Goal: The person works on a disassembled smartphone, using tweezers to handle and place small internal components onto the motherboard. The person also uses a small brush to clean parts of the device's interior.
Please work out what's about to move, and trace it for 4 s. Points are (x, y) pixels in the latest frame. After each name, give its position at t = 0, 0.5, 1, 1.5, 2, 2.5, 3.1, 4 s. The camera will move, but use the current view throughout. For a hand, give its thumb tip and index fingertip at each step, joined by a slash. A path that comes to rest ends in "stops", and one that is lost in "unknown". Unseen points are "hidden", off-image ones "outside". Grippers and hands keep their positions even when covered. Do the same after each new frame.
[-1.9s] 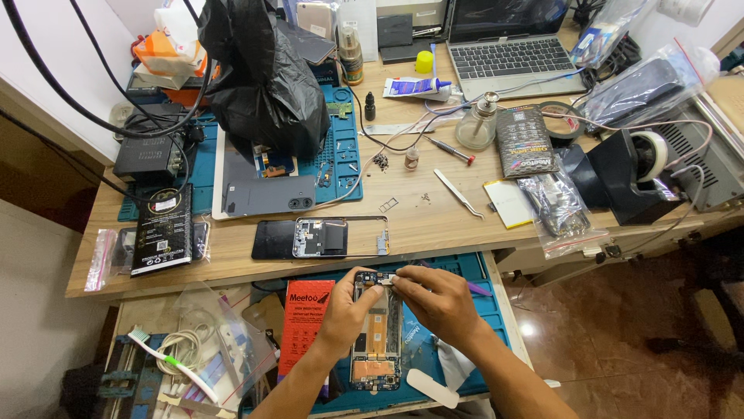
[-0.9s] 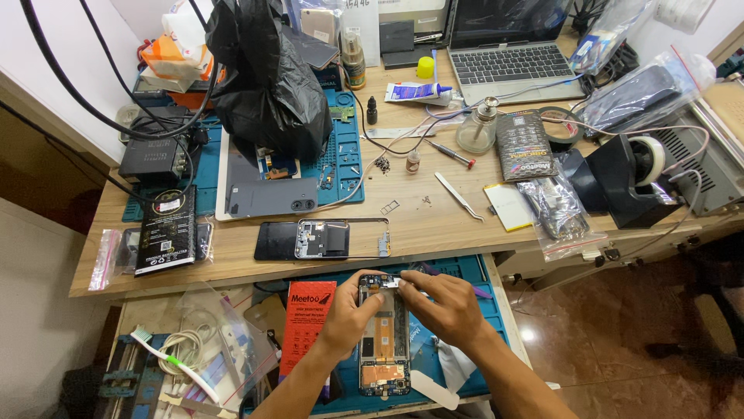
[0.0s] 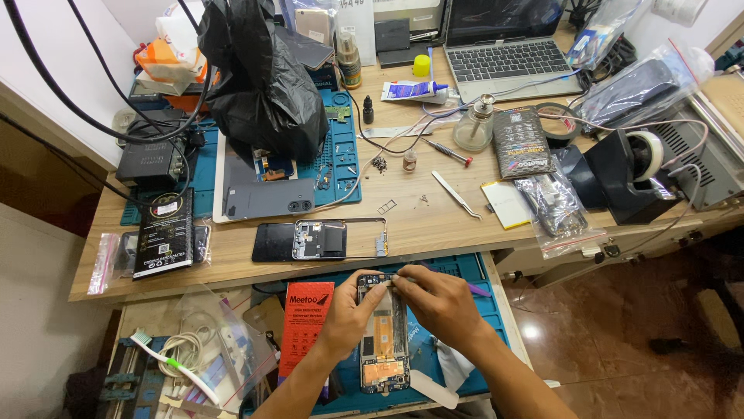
left hand: (383, 287)/(389, 280) (384, 291)/(387, 281) (387, 292)/(389, 280) (388, 291)/(390, 280) (386, 289)/(388, 283) (381, 285)/(381, 287) (390, 304)/(389, 293) (388, 299)/(388, 292)

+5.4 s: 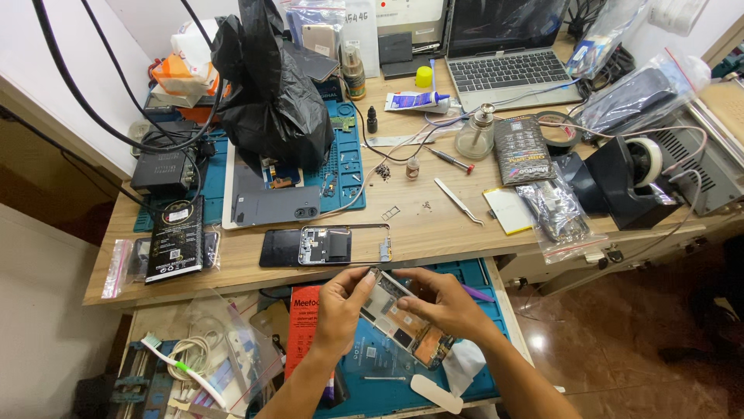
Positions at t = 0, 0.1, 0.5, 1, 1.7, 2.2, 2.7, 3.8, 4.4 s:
open smartphone chassis with copper shielding: (403, 319) (401, 311) (392, 269) (411, 261) (378, 280) (365, 248) (373, 239) stops
small black and silver phone component: hidden hidden (343, 264) (351, 288) (365, 329) (366, 292) (373, 272) (379, 287) (373, 275)
left hand: (372, 277)/(378, 271) (365, 273)/(370, 268) (346, 268)/(342, 265) (386, 295)/(379, 291) (359, 267)/(398, 266) (335, 231)/(389, 236) (346, 225)/(391, 225) (348, 231)/(393, 229) (351, 227)/(399, 231)
right hand: (397, 300)/(389, 275) (397, 312)/(394, 267) (441, 266)/(455, 219) (420, 253)/(426, 232) (385, 270)/(387, 219) (376, 289)/(371, 264) (381, 277)/(377, 260) (400, 262)/(392, 256) (382, 278)/(383, 275)

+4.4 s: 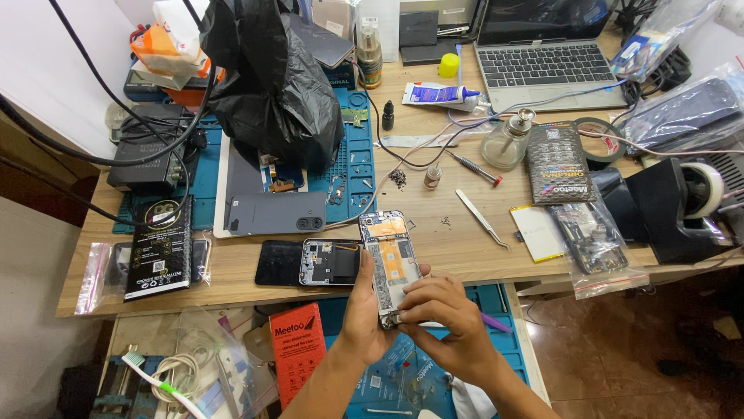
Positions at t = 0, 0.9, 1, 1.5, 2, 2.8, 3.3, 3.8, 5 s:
open smartphone chassis with copper shielding: (392, 265) (391, 265) (390, 266) (389, 268) (388, 269) (386, 270) (386, 271) (384, 271) (375, 273)
small black and silver phone component: (389, 320) (389, 318) (388, 319) (386, 321) (383, 323) (379, 326) (381, 328) (376, 326) (375, 332)
left hand: (363, 253)/(416, 256) (364, 250)/(415, 250) (363, 250)/(414, 250) (363, 250)/(417, 256) (360, 252)/(413, 253) (355, 255)/(405, 250) (354, 257)/(403, 252) (347, 255)/(409, 259) (354, 258)/(405, 263)
right hand: (399, 324)/(402, 322) (400, 313)/(395, 315) (397, 316)/(393, 318) (394, 319)/(390, 317) (390, 326)/(389, 323) (381, 330)/(387, 328) (382, 331)/(385, 327) (383, 334)/(378, 324) (389, 337)/(382, 330)

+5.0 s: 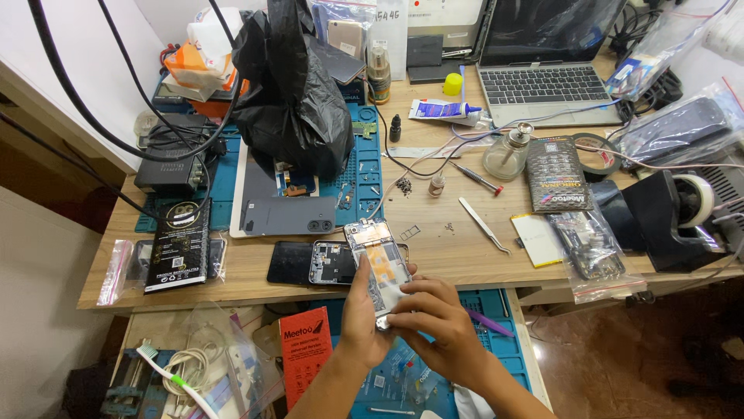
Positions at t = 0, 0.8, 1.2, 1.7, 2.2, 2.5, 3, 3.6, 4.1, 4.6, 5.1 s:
open smartphone chassis with copper shielding: (382, 271) (384, 275) (375, 273) (370, 272) (369, 271) (370, 273) (362, 269) (339, 274) (356, 281) (399, 318) (414, 369)
small black and silver phone component: (382, 322) (439, 282) (438, 280) (427, 277) (422, 277) (422, 278) (416, 290) (413, 290) (421, 277) (453, 266) (433, 289)
left hand: (363, 257)/(411, 263) (357, 258)/(402, 255) (348, 259)/(385, 251) (344, 259)/(382, 250) (346, 258)/(384, 249) (347, 258)/(390, 253) (350, 260)/(387, 252) (339, 284)/(329, 254) (362, 303)/(351, 256) (331, 254)/(395, 276) (430, 317)/(425, 323)
right hand: (395, 328)/(389, 320) (446, 287)/(442, 280) (443, 284)/(439, 280) (435, 290)/(428, 266) (434, 290)/(426, 268) (444, 285)/(425, 269) (429, 300)/(425, 286) (423, 300)/(414, 280) (415, 295)/(421, 266) (453, 296)/(452, 256) (440, 317)/(429, 282)

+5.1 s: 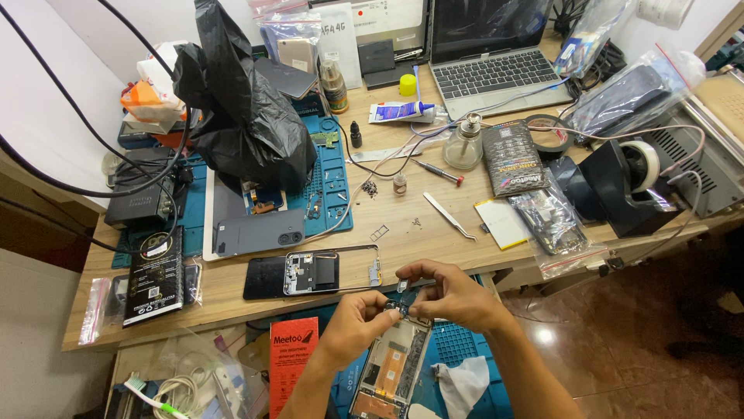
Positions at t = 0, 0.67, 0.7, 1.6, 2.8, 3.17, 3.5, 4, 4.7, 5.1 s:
open smartphone chassis with copper shielding: (391, 365) (391, 358) (391, 358) (396, 339) (396, 352) (396, 353) (394, 352) (392, 350) stops
small black and silver phone component: (402, 285) (400, 276) (400, 276) (407, 289) (396, 283) (392, 281) (392, 281) (385, 279) (399, 268) (402, 271)
left hand: (400, 313)/(396, 319) (391, 303)/(388, 313) (391, 303)/(388, 314) (400, 341)/(393, 332) (389, 304)/(392, 294) (388, 302)/(391, 290) (389, 302)/(391, 290) (380, 294)/(385, 290) (389, 302)/(390, 307) (386, 298)/(388, 306)
right hand: (411, 311)/(398, 279) (401, 298)/(396, 268) (400, 298)/(397, 268) (416, 331)/(408, 276) (398, 299)/(398, 276) (397, 298)/(391, 272) (398, 298)/(391, 273) (394, 306)/(379, 284) (396, 295)/(399, 260) (396, 295)/(401, 263)

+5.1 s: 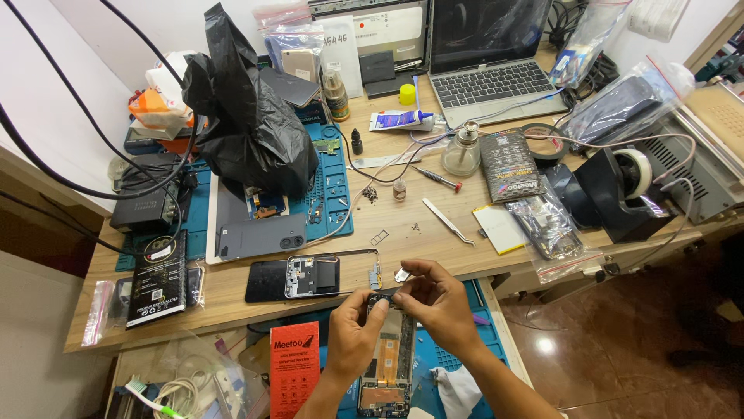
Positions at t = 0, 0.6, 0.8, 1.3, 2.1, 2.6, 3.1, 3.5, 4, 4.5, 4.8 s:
open smartphone chassis with copper shielding: (387, 353) (390, 336) (394, 343) (393, 343) (382, 352) stops
small black and silver phone component: (401, 275) (404, 292) (404, 302) (402, 305) (402, 284) (389, 290) stops
left hand: (386, 301)/(388, 310) (393, 338)/(389, 326) (395, 346)/(389, 335) (394, 347)/(388, 336) (374, 297)/(379, 301) stops
right hand: (395, 299)/(401, 267) (403, 333)/(407, 280) (403, 345)/(408, 288) (401, 343)/(404, 292) (412, 291)/(396, 274) (402, 300)/(393, 283) (398, 301)/(392, 290) (398, 304)/(393, 294) (396, 304)/(394, 297) stops

